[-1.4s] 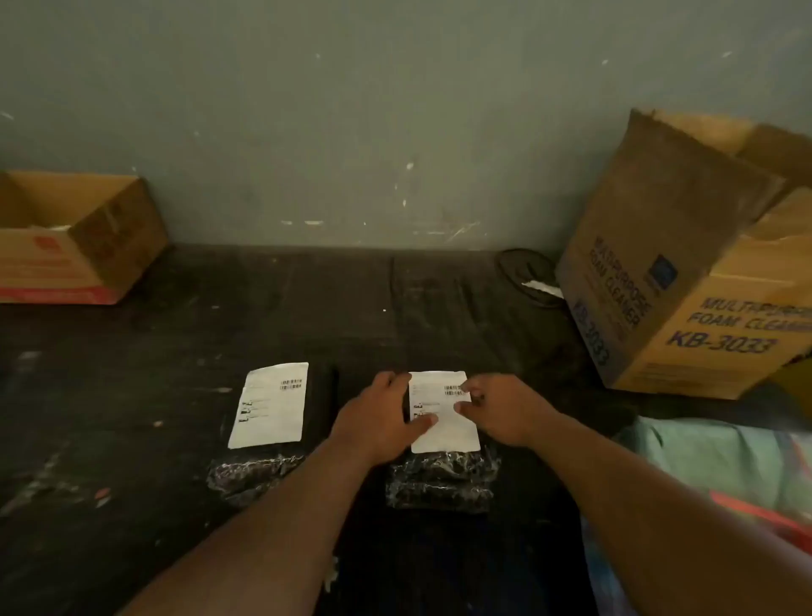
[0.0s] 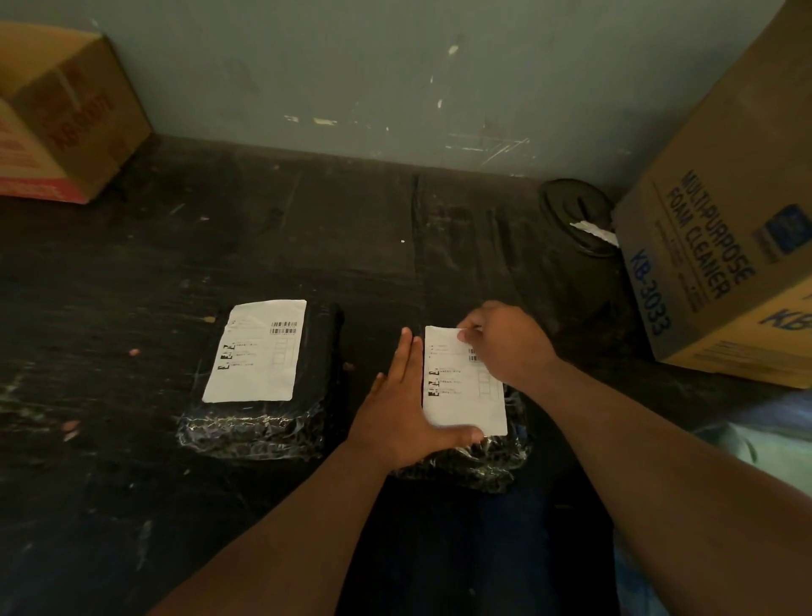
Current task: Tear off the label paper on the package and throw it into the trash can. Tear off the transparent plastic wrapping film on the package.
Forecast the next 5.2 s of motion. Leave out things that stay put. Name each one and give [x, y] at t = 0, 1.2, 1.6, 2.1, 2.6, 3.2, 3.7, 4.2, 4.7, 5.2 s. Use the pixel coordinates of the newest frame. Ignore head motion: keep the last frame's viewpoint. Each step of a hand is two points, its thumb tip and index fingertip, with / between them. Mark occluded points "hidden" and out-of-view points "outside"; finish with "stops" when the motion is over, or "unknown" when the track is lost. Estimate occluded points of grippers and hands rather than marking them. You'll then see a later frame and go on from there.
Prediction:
white shipping label with product pictures: [462, 384] [471, 399] [523, 359] outside outside outside outside outside hidden hidden
left hand: [482, 436]/[421, 331] [480, 458]/[439, 342] [474, 454]/[429, 342] [652, 553]/[599, 445] outside outside outside outside [638, 524]/[580, 430] [468, 406]/[435, 340]
right hand: [462, 327]/[458, 330] [502, 344]/[491, 335] [588, 304]/[570, 272] outside unknown

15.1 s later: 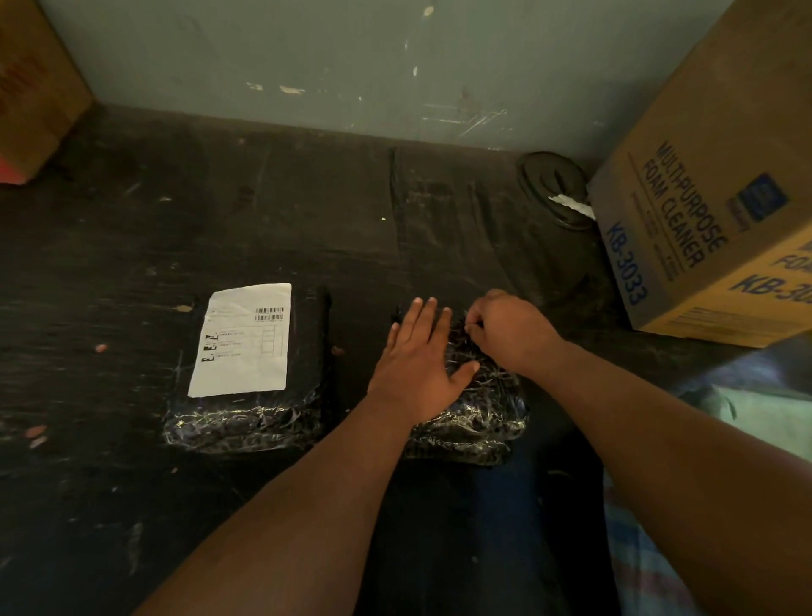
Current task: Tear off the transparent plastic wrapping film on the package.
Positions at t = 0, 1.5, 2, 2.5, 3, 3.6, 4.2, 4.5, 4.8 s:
left hand: [473, 359]/[444, 303] [476, 358]/[446, 303] [472, 364]/[441, 309] [472, 362]/[442, 308] [474, 361]/[443, 307] [578, 379]/[550, 323] outside/[758, 465] outside/[759, 472] [695, 569]/[637, 469]
right hand: [469, 318]/[469, 318] [552, 331]/[561, 346] [479, 326]/[485, 340] [467, 326]/[466, 327] [481, 297]/[479, 310] [773, 423]/[787, 423] outside outside outside/[804, 466]

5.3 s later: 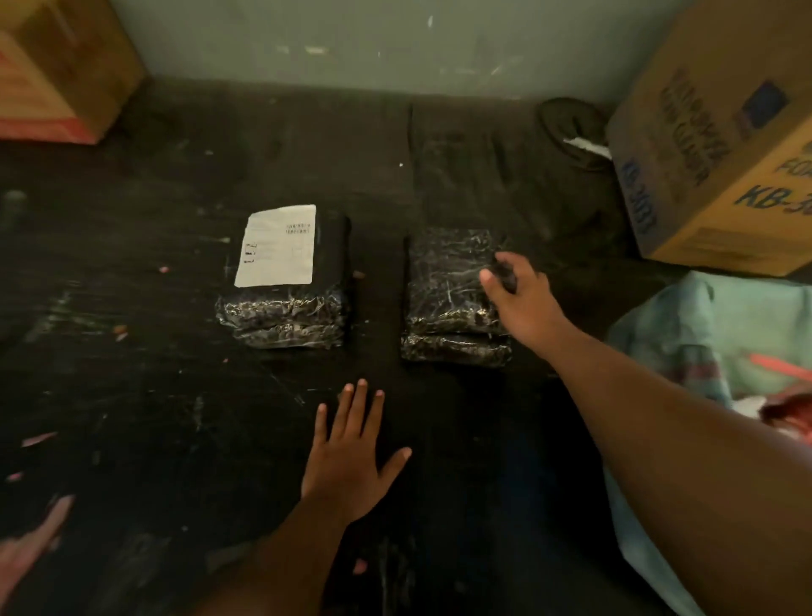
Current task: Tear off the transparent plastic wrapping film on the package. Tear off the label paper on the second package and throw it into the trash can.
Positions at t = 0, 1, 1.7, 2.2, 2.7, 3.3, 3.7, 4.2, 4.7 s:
black plastic-wrapped package: [454, 282] [468, 475] [481, 485] stops
left hand: [408, 442]/[376, 385] [384, 500]/[367, 443] [403, 401]/[382, 380] [459, 352]/[419, 271] [468, 349]/[415, 271] stops
right hand: [484, 272]/[494, 258] [506, 506]/[523, 461] [505, 388]/[507, 375] [482, 280]/[484, 262] [466, 262]/[465, 260] [460, 259]/[462, 251] [455, 260]/[454, 260] [449, 256]/[443, 258] [442, 255]/[435, 254]

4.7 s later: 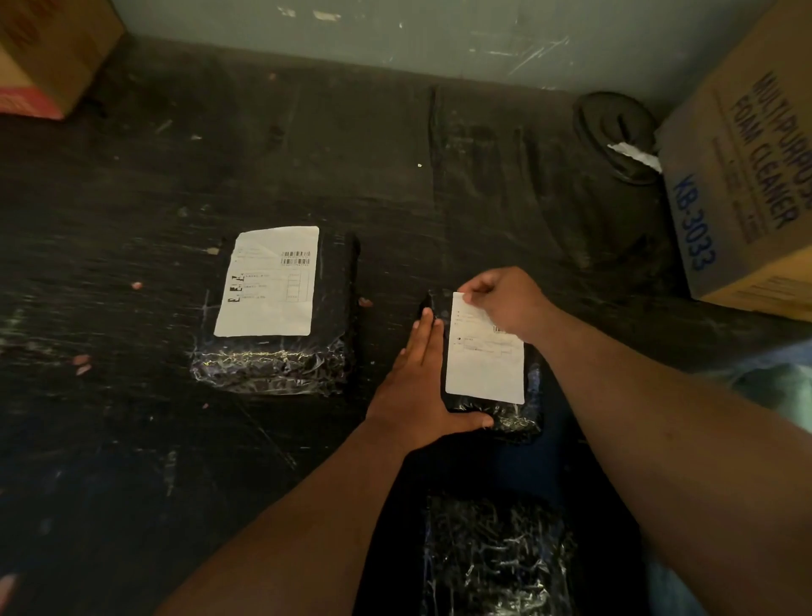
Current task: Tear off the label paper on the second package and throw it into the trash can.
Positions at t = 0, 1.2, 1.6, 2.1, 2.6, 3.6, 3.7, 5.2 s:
small white barcode label: [486, 349] [486, 347] [484, 348] [485, 347] [486, 355] [491, 369] [491, 374] [522, 457]
right hand: [465, 293]/[457, 290] [504, 310]/[502, 301] [493, 306]/[489, 280] [485, 297]/[483, 296] [500, 308]/[487, 299] [509, 328]/[488, 318] [510, 333]/[491, 326] [580, 433]/[552, 423]

